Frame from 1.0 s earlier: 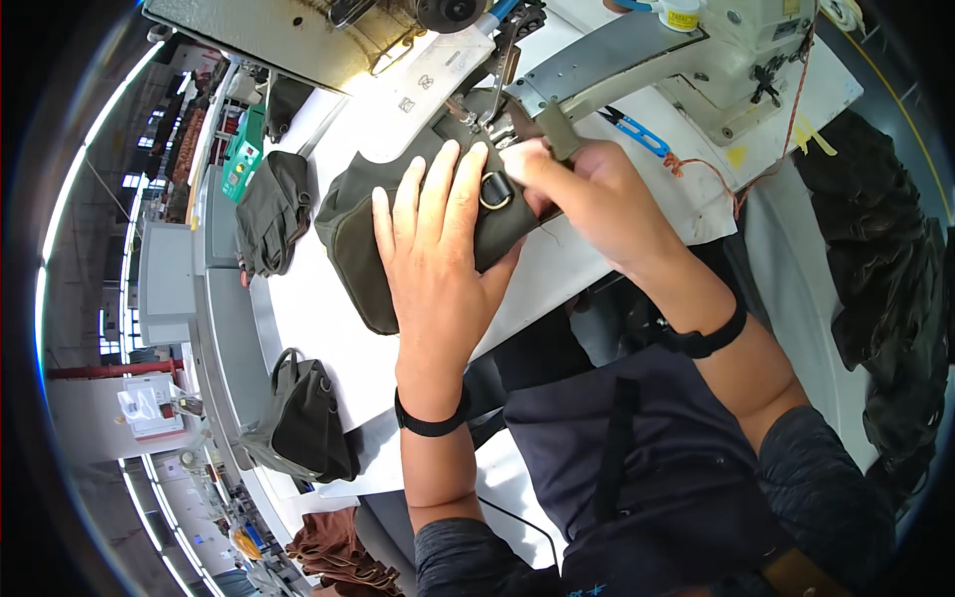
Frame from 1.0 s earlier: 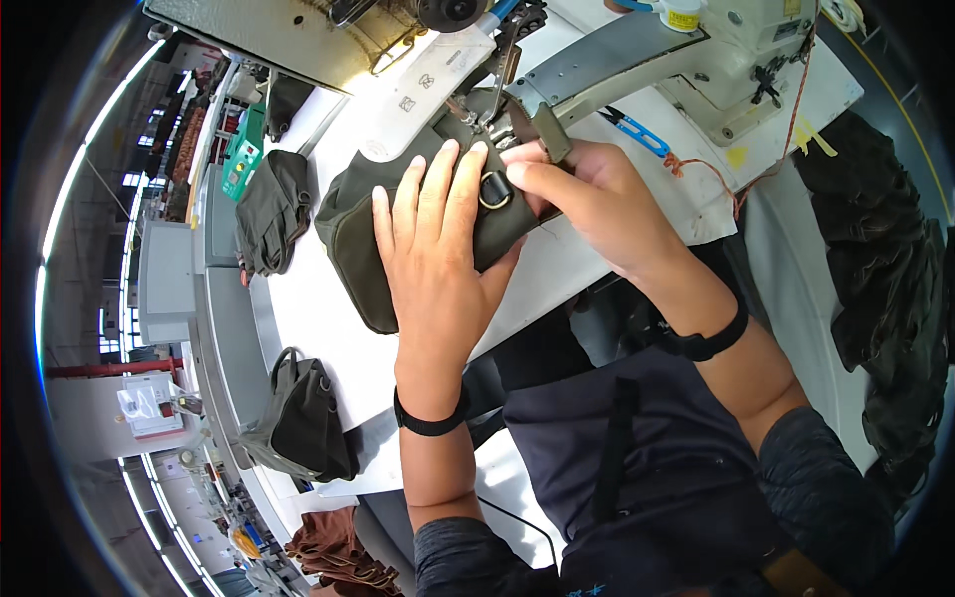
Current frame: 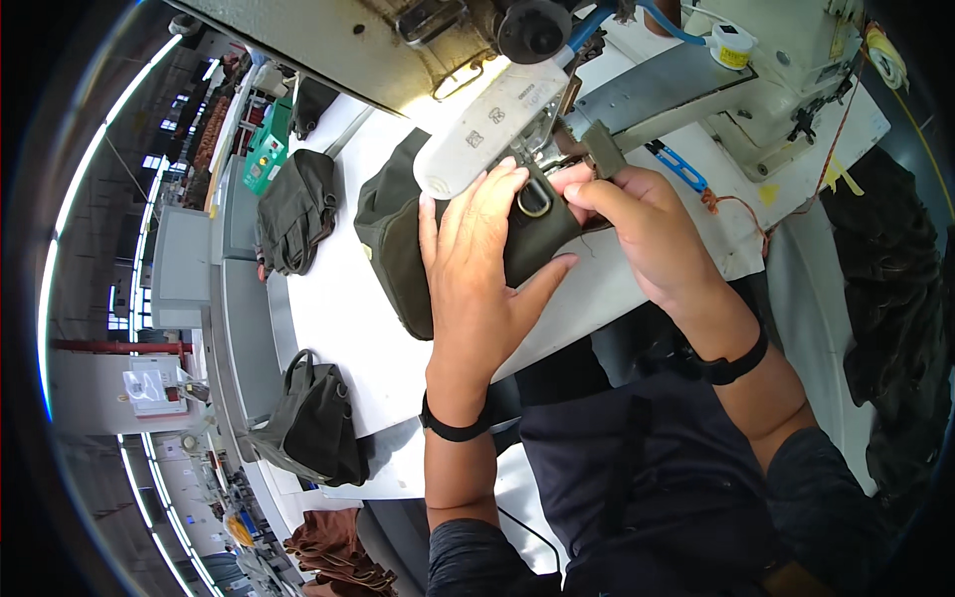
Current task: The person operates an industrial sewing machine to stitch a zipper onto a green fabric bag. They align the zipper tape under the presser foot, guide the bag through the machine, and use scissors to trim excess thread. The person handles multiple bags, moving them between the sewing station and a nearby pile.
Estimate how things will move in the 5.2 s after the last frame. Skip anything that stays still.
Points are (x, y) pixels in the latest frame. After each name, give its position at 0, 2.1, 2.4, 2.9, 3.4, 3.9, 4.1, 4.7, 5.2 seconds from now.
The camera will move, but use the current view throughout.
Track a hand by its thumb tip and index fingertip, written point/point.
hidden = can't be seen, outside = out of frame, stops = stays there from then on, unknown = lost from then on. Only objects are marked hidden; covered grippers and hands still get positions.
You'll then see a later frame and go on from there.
olive green zippered bag: (440, 239) (460, 162) (435, 185) (465, 204) (453, 208) (439, 192) (438, 193) (439, 184) (430, 185)
left hand: (557, 261)/(525, 174) (524, 158)/(513, 157) (543, 240)/(531, 192) (526, 254)/(533, 197) (530, 251)/(533, 185) (521, 239)/(521, 167) (514, 238)/(529, 173) stops
right hand: (575, 185)/(551, 192) (582, 169)/(574, 175) (565, 205)/(546, 198) (560, 195)/(559, 223) (564, 187)/(560, 211) (556, 159)/(569, 197) (572, 155)/(594, 183) (568, 137)/(569, 140) (569, 167)/(554, 151)

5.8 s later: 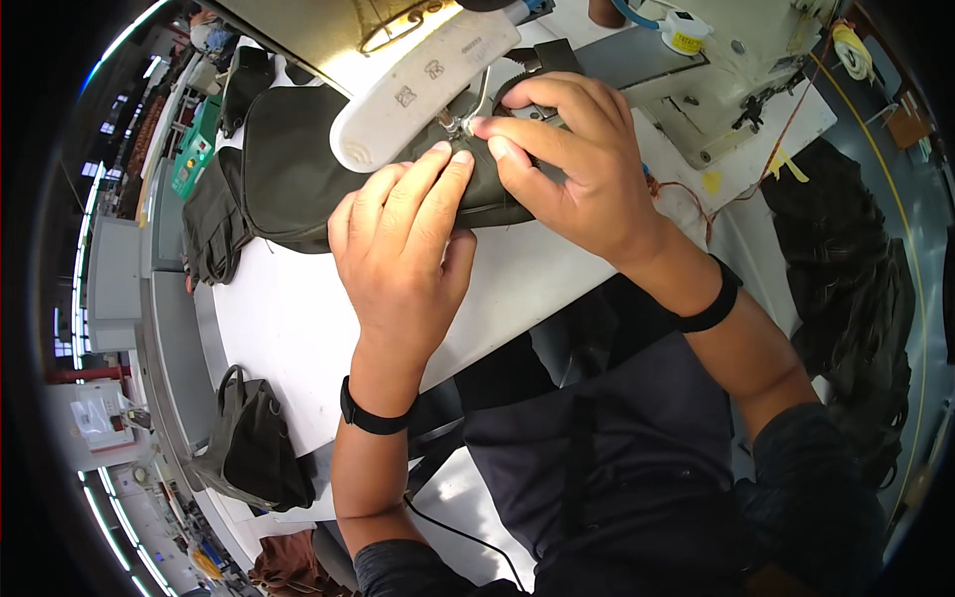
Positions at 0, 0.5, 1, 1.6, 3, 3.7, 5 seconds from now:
olive green zippered bag: (358, 172) (350, 164) (373, 176) (413, 153) (406, 133) (407, 131) (349, 102)
left hand: (440, 227)/(461, 161) (441, 224)/(456, 160) (483, 247)/(457, 175) (491, 201)/(445, 147) (425, 195)/(453, 157) (429, 185)/(449, 156) (431, 203)/(438, 162)
right hand: (505, 147)/(489, 130) (499, 146)/(489, 127) (516, 127)/(499, 112) (525, 157)/(500, 139) (478, 92)/(477, 101) (477, 89)/(474, 100) unknown

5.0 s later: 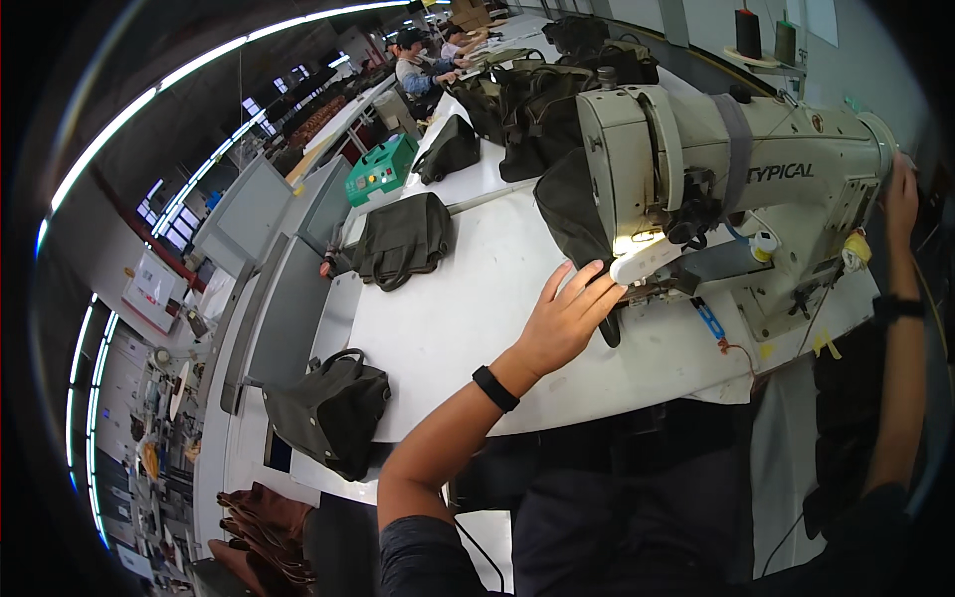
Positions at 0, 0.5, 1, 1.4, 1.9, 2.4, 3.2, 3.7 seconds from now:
olive green zippered bag: (582, 224) (587, 218) (581, 213) (519, 291) (516, 319) stops
blue thread snips: (709, 319) (709, 319) (709, 319) (709, 319) (709, 319) (716, 299) (609, 319) (621, 321)
sewing machine handwheel: (880, 149) (880, 156) (882, 167) (884, 169) (869, 208) stops
left hand: (603, 307)/(620, 285) (609, 312)/(625, 253) (586, 259)/(614, 238) (533, 329)/(540, 301) (538, 370)/(565, 342) (554, 365)/(580, 334) (556, 363)/(579, 330) (550, 365)/(572, 332)
right hand: (891, 155)/(888, 150) (895, 123)/(895, 132) (907, 134)/(902, 144) (905, 135)/(899, 143) (915, 200)/(906, 191) (718, 314)/(718, 292) (610, 325)/(608, 334) (616, 329)/(618, 335)

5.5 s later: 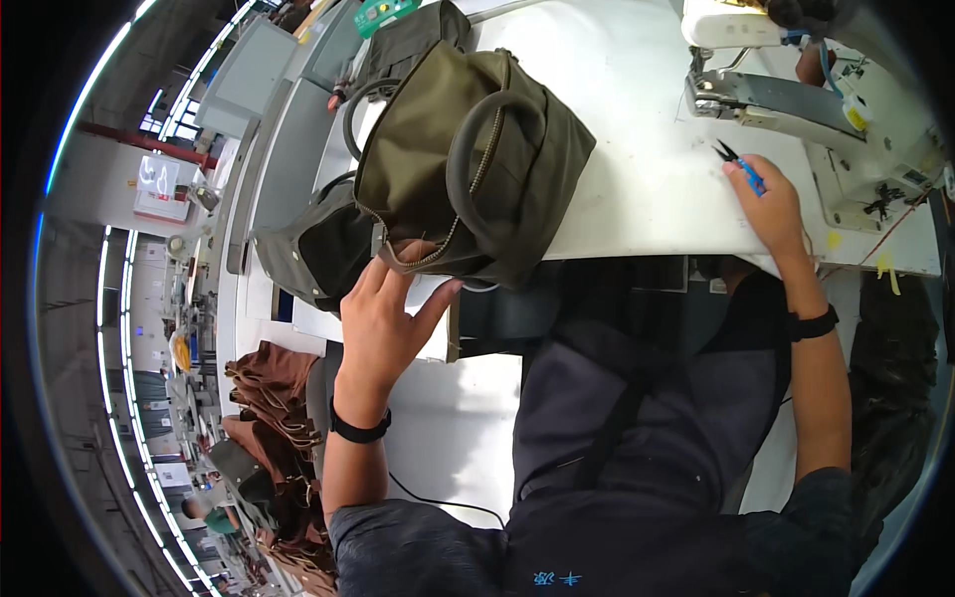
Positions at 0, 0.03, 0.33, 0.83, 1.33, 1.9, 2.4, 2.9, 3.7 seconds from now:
olive green zippered bag: (470, 164) (471, 166) (468, 170) (468, 169) (483, 161) (471, 165) (473, 164) (487, 165) (435, 46)
left hand: (449, 287)/(425, 247) (449, 287)/(425, 250) (438, 286)/(419, 266) (436, 295)/(420, 265) (410, 301)/(368, 274) (434, 288)/(375, 259) (453, 287)/(399, 241) (439, 279)/(402, 224) (364, 69)/(357, 71)

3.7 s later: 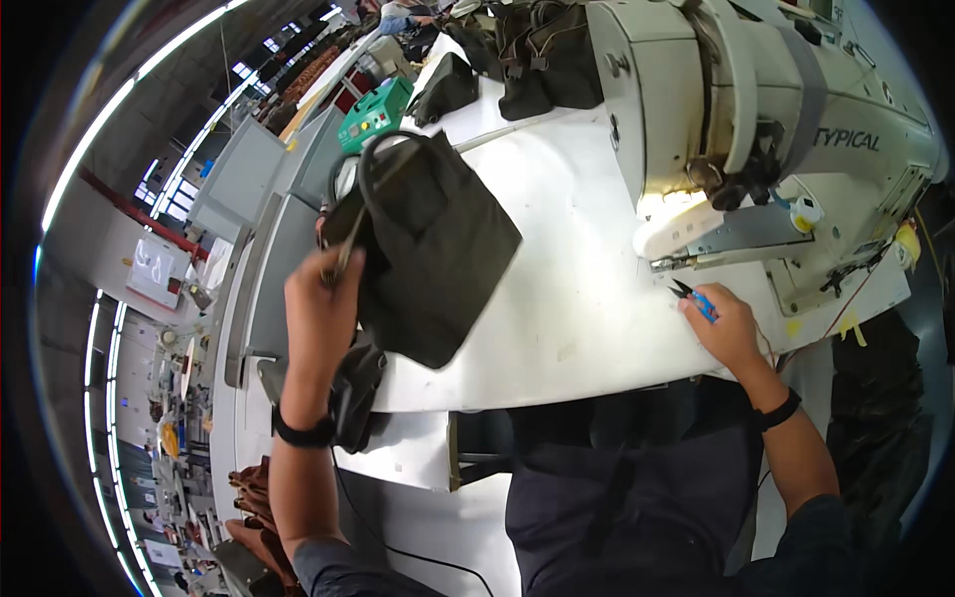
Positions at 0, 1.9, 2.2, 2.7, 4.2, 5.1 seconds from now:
olive green zippered bag: (425, 246) (483, 129) stops
olive green zippered bag: hidden (477, 245) (473, 257) (466, 272) (496, 296) (497, 255)
blue thread snips: (697, 301) (681, 296) (674, 297) (686, 278) (706, 298) (706, 298)
left hand: (360, 245)/(352, 242) (515, 267)/(503, 271) (539, 331)/(498, 312) (537, 348)/(521, 338) (512, 335)/(570, 327) (478, 266)/(508, 241)
right hand: (688, 304)/(699, 295) (673, 304)/(683, 298) (669, 305)/(678, 300) (688, 290)/(693, 268) (589, 364)/(584, 336) (677, 341)/(675, 317)

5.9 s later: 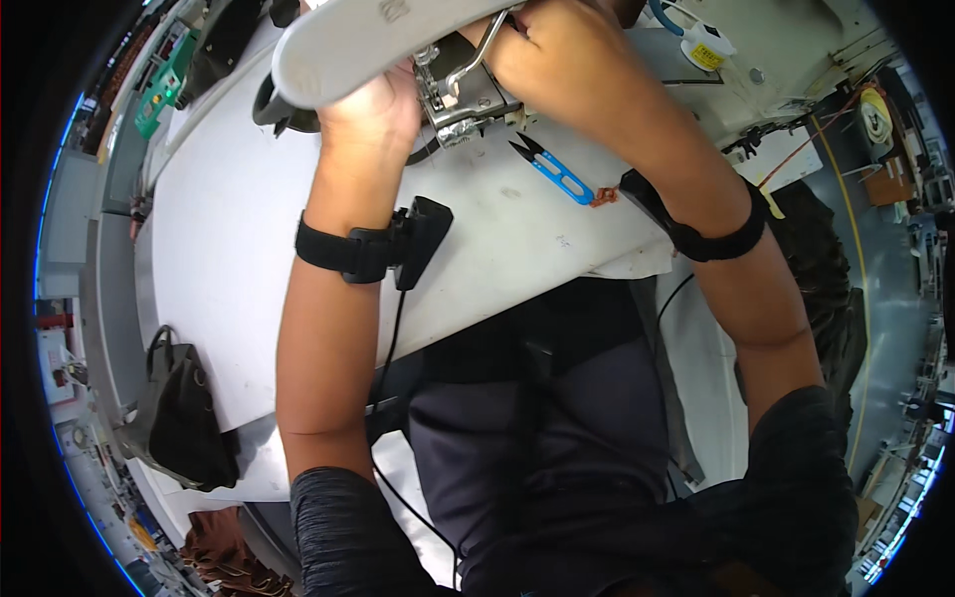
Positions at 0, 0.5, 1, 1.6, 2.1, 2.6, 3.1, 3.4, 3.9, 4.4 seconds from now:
olive green zippered bag: (306, 107) (294, 125) (296, 146) (290, 151) (303, 154) (298, 142) (290, 132) (294, 187) (287, 163) (295, 133)
left hand: outside (278, 39)/outside (280, 69)/(332, 12) (278, 119)/(330, 53) (340, 83)/(381, 47) (325, 96)/(357, 58) (305, 103)/(344, 60) (313, 111)/(363, 70) (336, 98)/(388, 57) (329, 97)/(385, 57)
right hand: (494, 27)/(493, 26) (472, 17)/(463, 3) (459, 56)/(475, 59) (450, 81)/(489, 82) (542, 120)/(541, 64) unknown

